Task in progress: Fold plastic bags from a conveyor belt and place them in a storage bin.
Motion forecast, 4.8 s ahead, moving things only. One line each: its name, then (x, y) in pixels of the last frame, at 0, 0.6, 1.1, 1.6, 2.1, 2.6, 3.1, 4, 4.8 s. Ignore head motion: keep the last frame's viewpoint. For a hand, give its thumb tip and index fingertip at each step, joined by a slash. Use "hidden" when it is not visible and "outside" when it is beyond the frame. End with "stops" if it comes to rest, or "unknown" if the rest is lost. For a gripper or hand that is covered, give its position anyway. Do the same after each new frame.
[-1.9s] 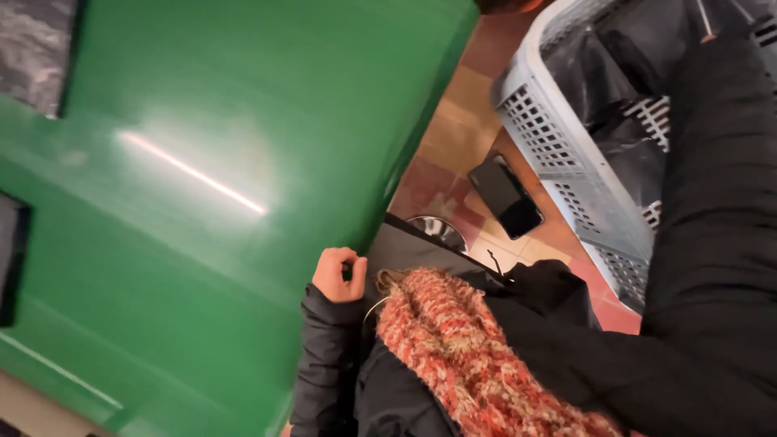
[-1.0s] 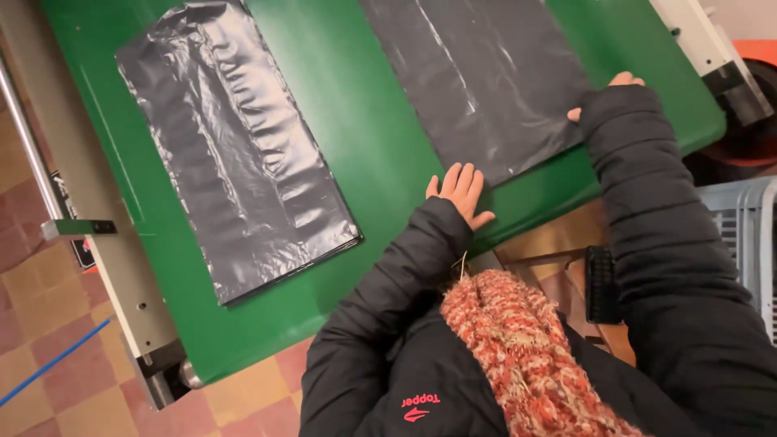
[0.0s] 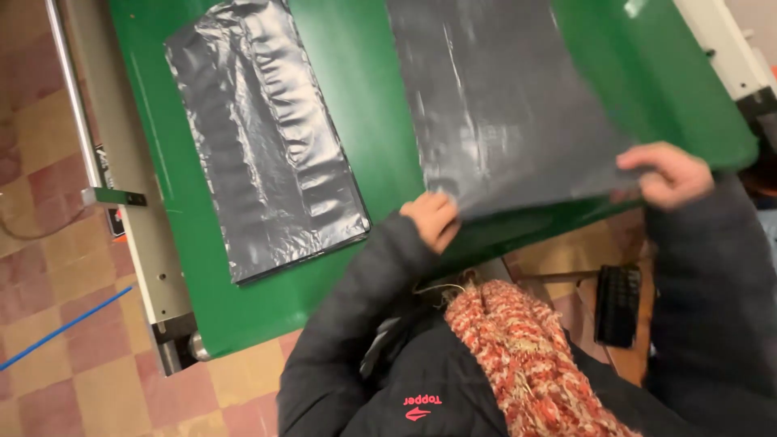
dark gray plastic bag: (492, 91) (481, 95) (472, 96) (474, 125) (484, 125) (510, 144) (501, 134) stops
shiny gray plastic bag: (265, 143) (265, 143) (265, 143) (265, 143) (265, 143) (265, 143) (265, 143) (313, 162) (327, 145)
left hand: (456, 226)/(451, 220) (403, 111)/(396, 117) (409, 100)/(392, 105) (371, 111)/(415, 114) (427, 185)/(425, 183) (476, 147)/(469, 144) (411, 200)/(384, 174) (292, 283)/(287, 275) (234, 127)/(215, 124)
right hand: (631, 184)/(625, 166) (529, 25)/(545, 16) (502, 46)/(516, 15) (541, 141)/(530, 136) (468, 184)/(451, 156) (541, 166)/(543, 177) (479, 175)/(475, 164) (445, 218)/(433, 206) (331, 85)/(333, 62)

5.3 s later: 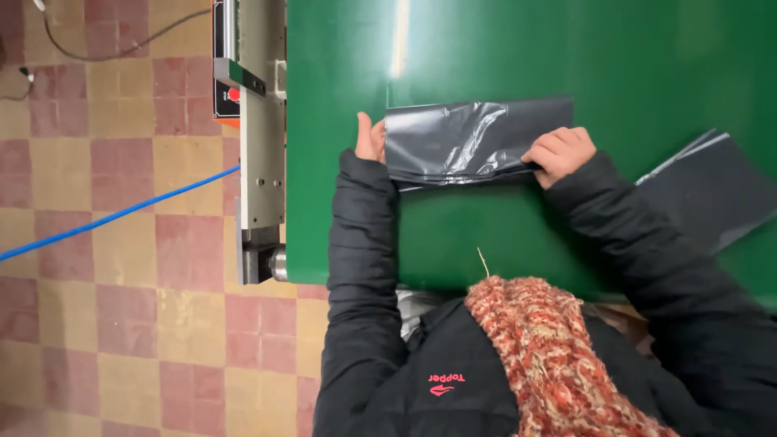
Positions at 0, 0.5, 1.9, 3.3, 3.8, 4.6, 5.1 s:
shiny gray plastic bag: (478, 142) (514, 154) (690, 188) hidden hidden hidden hidden
dark gray plastic bag: hidden hidden hidden hidden (705, 52) (705, 52) outside
left hand: (359, 115)/(401, 111) (473, 232)/(472, 224) (672, 160)/(657, 136) (702, 305)/(711, 299) (686, 307)/(693, 304) (654, 317)/(681, 272) (679, 321)/(691, 264)
right hand: (538, 163)/(530, 159) (477, 219)/(469, 203) (718, 205)/outside unknown

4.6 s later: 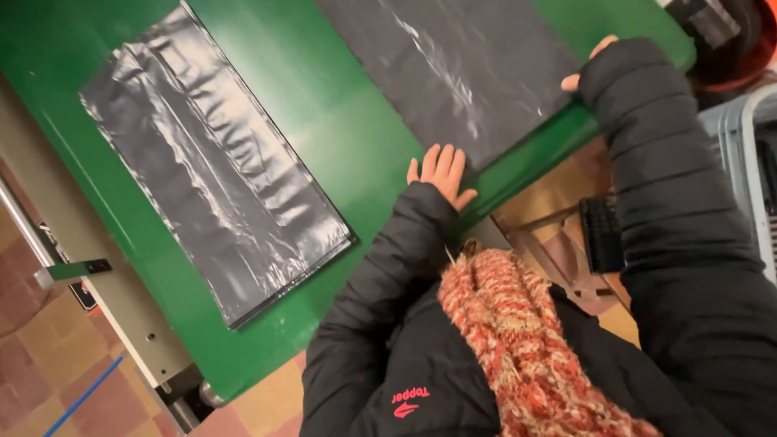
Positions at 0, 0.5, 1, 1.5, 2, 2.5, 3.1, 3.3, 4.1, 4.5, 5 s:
dark gray plastic bag: (447, 55) (446, 45) (436, 73) (415, 78) (415, 72) (415, 104) (426, 103) (457, 108) (456, 100) stops
shiny gray plastic bag: (212, 170) (212, 170) (212, 170) (212, 170) (212, 170) (212, 170) (212, 170) (212, 170) (212, 170) (226, 170) (298, 175)
left hand: (472, 191)/(458, 148) (481, 181)/(452, 138) (430, 210)/(424, 202) (317, 74)/(323, 80) (338, 80)/(318, 72) (309, 113)/(354, 97) (388, 179)/(387, 173) (445, 158)/(439, 157) (348, 244)/(306, 213) (301, 245)/(288, 233) (286, 299)/(279, 291)
right hand: (568, 76)/(592, 49) (552, 46)/(564, 21) (587, 111)/(565, 89) (456, 6)/outside (435, 13)/outside (477, 98)/(465, 97) (444, 163)/(422, 135) (455, 181)/(435, 170) (410, 188)/(402, 159) (314, 218)/(291, 194) (400, 201)/(390, 193)

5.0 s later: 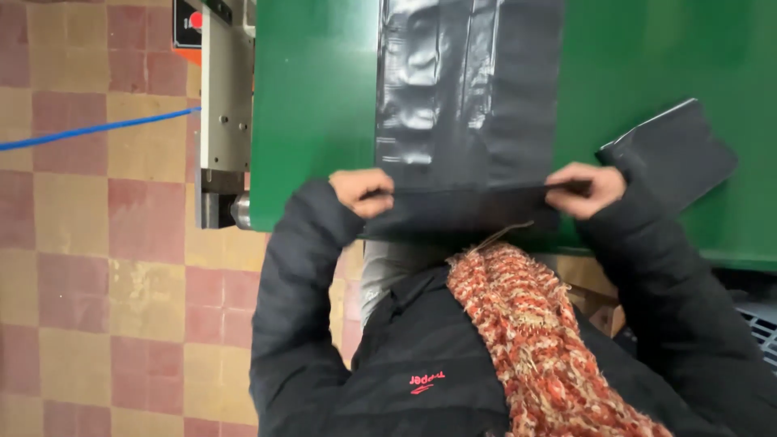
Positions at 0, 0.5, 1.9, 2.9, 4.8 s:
shiny gray plastic bag: (467, 103) (473, 95) (496, 136) (659, 159) hidden
left hand: (391, 204)/(388, 193) (409, 11)/(397, 3) (448, 205)/(447, 198) (638, 132)/(624, 119) (708, 266)/(735, 262)
right hand: (551, 201)/(549, 188) (540, 15)/outside (456, 202)/(448, 178) (684, 178)/(763, 154) unknown

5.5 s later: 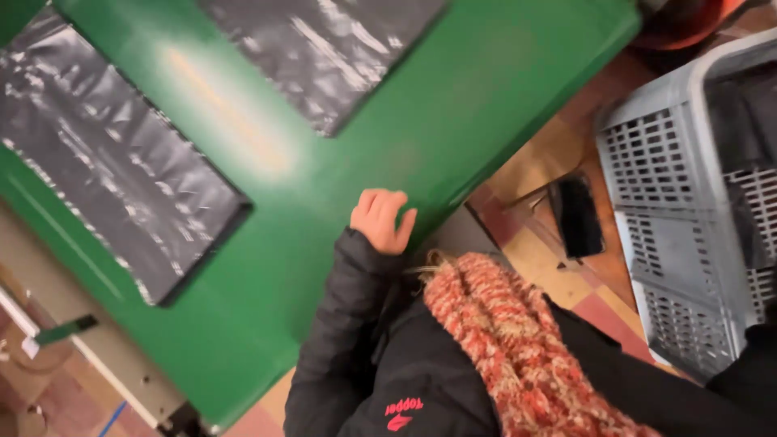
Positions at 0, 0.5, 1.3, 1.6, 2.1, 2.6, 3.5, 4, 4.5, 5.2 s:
dark gray plastic bag: (325, 42) (325, 42) (341, 164) (349, 163) (343, 119) (334, 145) (376, 165) (396, 150) (380, 147) (380, 147)
shiny gray plastic bag: (107, 158) (107, 158) (107, 158) (107, 158) (107, 158) (107, 158) (107, 158) (107, 158) (107, 158) (98, 332)
left hand: (410, 213)/(402, 200) (405, 223)/(387, 192) (343, 275)/(339, 268) (259, 179)/(268, 175) (261, 139)/(256, 144) (253, 159)/(304, 144) (366, 210)/(369, 212) (359, 152)/(345, 156) (285, 308)/(235, 285) (251, 333)/(248, 332)
right hand: (569, 91)/(576, 53) (459, 94)/(463, 57) (527, 133)/(508, 113) (437, 95)/(438, 77) (361, 44)/(356, 1) (363, 85)/(353, 73) (387, 217)/(370, 209) (444, 151)/(445, 149) (308, 217)/(296, 207) (305, 303)/(271, 285)

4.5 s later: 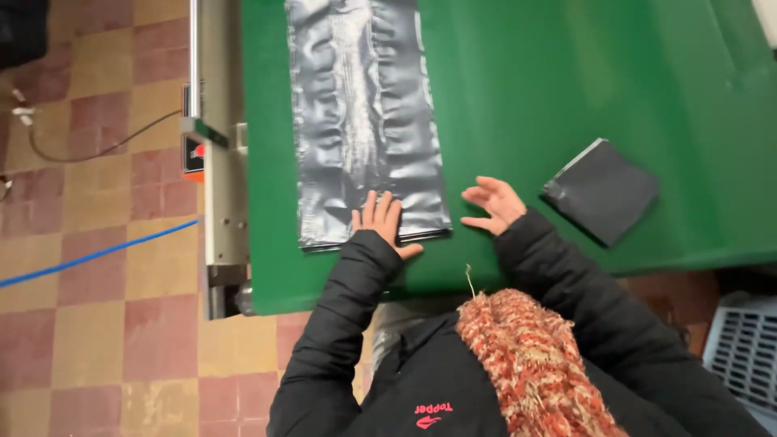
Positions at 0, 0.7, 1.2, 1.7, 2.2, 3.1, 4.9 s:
dark gray plastic bag: (601, 191) (601, 191) (601, 191) (601, 191) (601, 191) (601, 191) (637, 205)
shiny gray plastic bag: (364, 115) (379, 142) (402, 160) (432, 141) (424, 138) (428, 158) (614, 191)
left hand: (422, 245)/(397, 197) (383, 243)/(380, 241) (368, 264)/(363, 258) (361, 104)/(353, 102) (363, 94)/(347, 90) (385, 212)/(383, 198) (608, 183)/(617, 163)
right hand: (497, 191)/(485, 178) (457, 252)/(449, 217) (493, 247)/(480, 231) (475, 90)/(481, 82) (452, 84)/(459, 59) (444, 177)/(444, 172) (650, 186)/(692, 147)

